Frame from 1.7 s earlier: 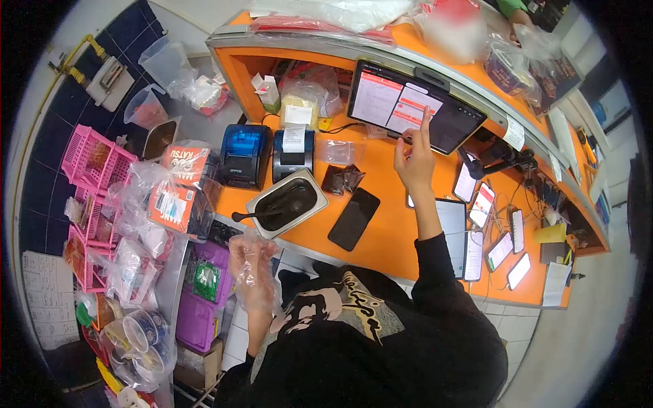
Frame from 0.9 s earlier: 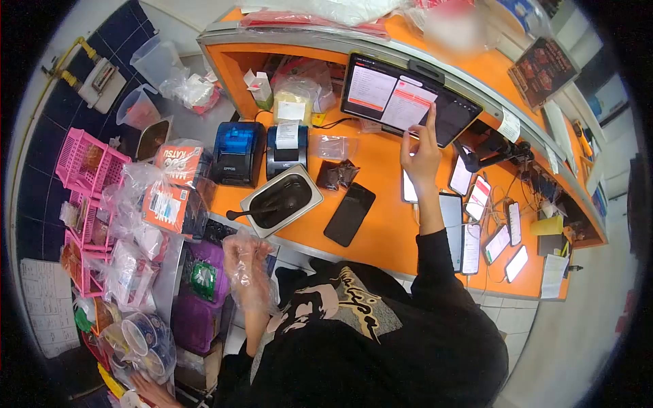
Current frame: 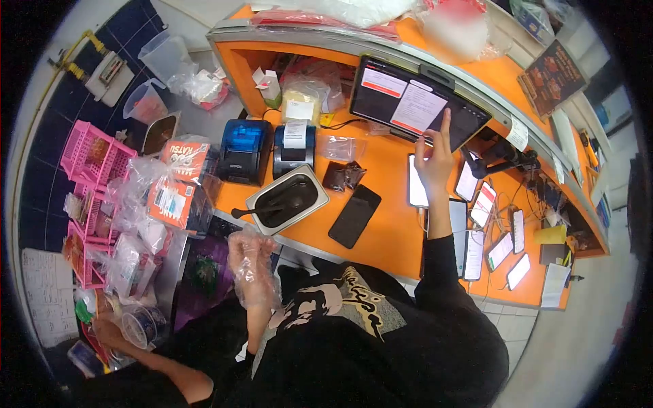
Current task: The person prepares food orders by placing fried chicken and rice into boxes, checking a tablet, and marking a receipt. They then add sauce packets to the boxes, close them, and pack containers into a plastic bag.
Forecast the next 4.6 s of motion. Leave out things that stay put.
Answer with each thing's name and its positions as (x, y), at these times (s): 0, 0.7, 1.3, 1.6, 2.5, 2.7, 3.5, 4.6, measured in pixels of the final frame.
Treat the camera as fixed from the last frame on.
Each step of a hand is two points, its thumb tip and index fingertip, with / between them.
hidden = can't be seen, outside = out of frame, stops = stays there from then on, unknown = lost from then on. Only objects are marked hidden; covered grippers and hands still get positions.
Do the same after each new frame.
white printed order receipt: hidden hidden hidden hidden hidden hidden (280, 102) (354, 265)
white printed order receipt: (295, 136) (295, 136) (295, 136) (295, 136) (295, 136) (295, 136) (288, 145) (363, 244)
left hand: (253, 238)/(252, 242) (255, 238)/(256, 243) (260, 239)/(260, 241) (262, 236)/(261, 239) (256, 245)/(258, 254) (282, 213)/(274, 214) (248, 169)/(234, 169) (333, 283)/(323, 280)
right hand: (424, 137)/(426, 135) (423, 138)/(425, 136) (422, 137)/(424, 137) (414, 146)/(416, 145) (351, 162)/(348, 152) (309, 134)/(314, 115) (289, 156)/(298, 114) (365, 243)/(364, 234)

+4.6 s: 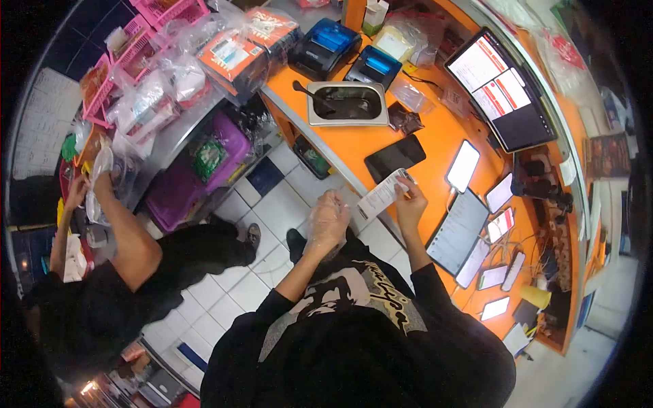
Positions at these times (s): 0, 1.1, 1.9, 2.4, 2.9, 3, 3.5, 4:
white printed order receipt: (375, 201) (394, 193) (169, 371) (141, 402) outside outside hidden hidden
white printed order receipt: (393, 187) (407, 177) (115, 255) (118, 384) outside outside hidden hidden
left hand: (347, 207)/(339, 198) (370, 212)/(366, 206) (175, 371)/(180, 372) (146, 405)/(148, 404) outside outside unknown
right hand: (397, 185)/(400, 176) (406, 180)/(405, 170) (114, 261)/(102, 245) (117, 385)/(113, 386) unknown

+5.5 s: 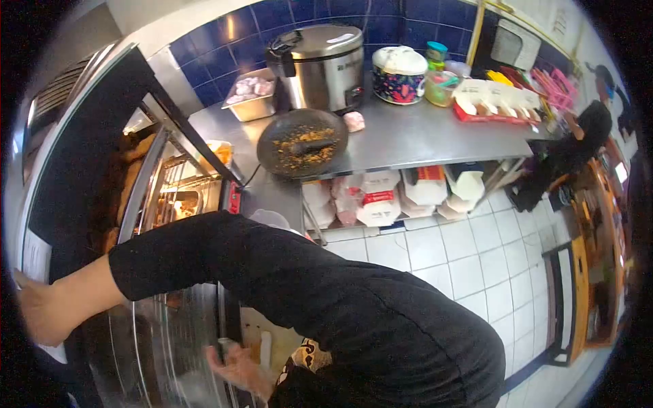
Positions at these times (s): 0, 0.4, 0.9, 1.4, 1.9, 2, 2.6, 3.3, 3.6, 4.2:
left hand: (223, 343)/(200, 338) (256, 324)/(235, 314) (297, 319)/(287, 318) (287, 371)/(278, 382) (301, 324)/(296, 323) (323, 291)/(318, 289) (515, 181)/(512, 177) (563, 158)/(560, 154) (592, 180)/(591, 178) (601, 169)/(601, 168)

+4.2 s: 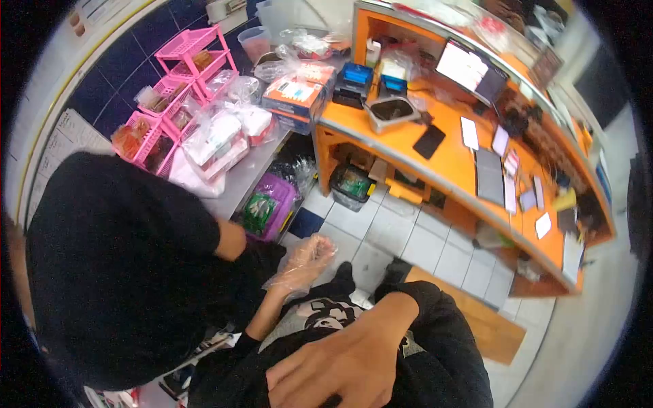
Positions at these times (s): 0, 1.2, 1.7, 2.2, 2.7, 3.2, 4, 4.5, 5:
orange sauce packet: hidden hidden (219, 64) (311, 367) (194, 403) (109, 350) hidden hidden (123, 355)
orange sauce packet: hidden hidden (220, 65) (311, 389) outside outside (126, 375) (117, 377) (120, 372)
orange sauce packet: hidden hidden (217, 64) outside outside outside (121, 384) (119, 390) (123, 399)
left hand: (331, 253)/(329, 247) (244, 159)/(241, 161) (240, 162)/(236, 164) outside/(279, 397) outside outside (112, 380)/(117, 373) (112, 385)/(113, 380) (117, 397)/(119, 391)
right hand: outside (193, 70)/(194, 60) (216, 59)/(214, 55) (300, 397)/(291, 400) outside (103, 361)/(102, 358) (115, 376)/(110, 365) (110, 379)/(109, 378) (118, 394)/(110, 387)

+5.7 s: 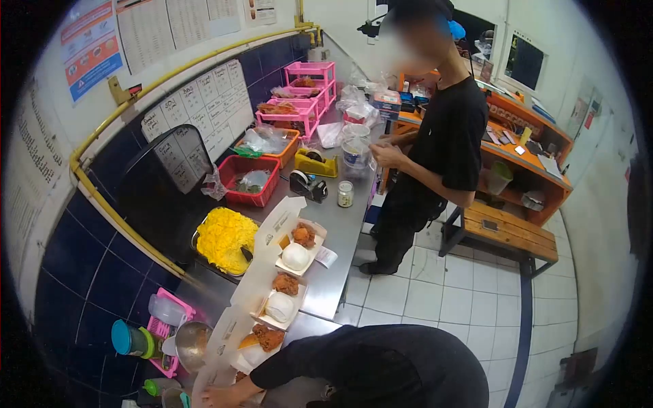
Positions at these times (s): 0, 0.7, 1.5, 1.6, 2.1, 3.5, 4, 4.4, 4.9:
round lidded food bowl in a clear plastic bag: hidden hidden hidden hidden (350, 101) (376, 61) (344, 88) (340, 101) (340, 101)
left hand: (193, 374)/(188, 371) (433, 262)/(427, 258) (460, 120)/(455, 116) (453, 113)/(448, 109) (400, 109)/(395, 109) (385, 67)/(367, 65) (368, 107)/(357, 103) (366, 107)/(361, 106) (364, 114)/(357, 111)
right hand: (221, 407)/(216, 404) (466, 247)/(461, 243) (449, 102)/(448, 99) (437, 92)/(435, 91) (347, 100)/(344, 94) (388, 59)/(386, 60) (341, 78)/(342, 82) (347, 93)/(344, 91) (376, 116)/(365, 107)

